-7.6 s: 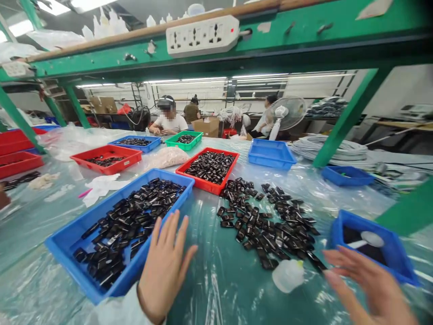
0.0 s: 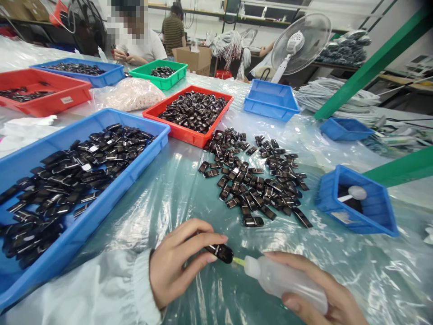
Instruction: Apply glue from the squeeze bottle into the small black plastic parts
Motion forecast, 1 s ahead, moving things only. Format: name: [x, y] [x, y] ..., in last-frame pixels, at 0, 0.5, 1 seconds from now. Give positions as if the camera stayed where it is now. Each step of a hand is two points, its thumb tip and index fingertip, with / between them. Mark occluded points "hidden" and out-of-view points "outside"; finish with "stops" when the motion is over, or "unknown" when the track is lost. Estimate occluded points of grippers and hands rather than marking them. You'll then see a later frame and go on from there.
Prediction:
small black plastic part: [220, 252] [219, 250] [200, 214]
left hand: [211, 251]/[227, 239] [211, 249]/[227, 238] [196, 216]/[206, 207]

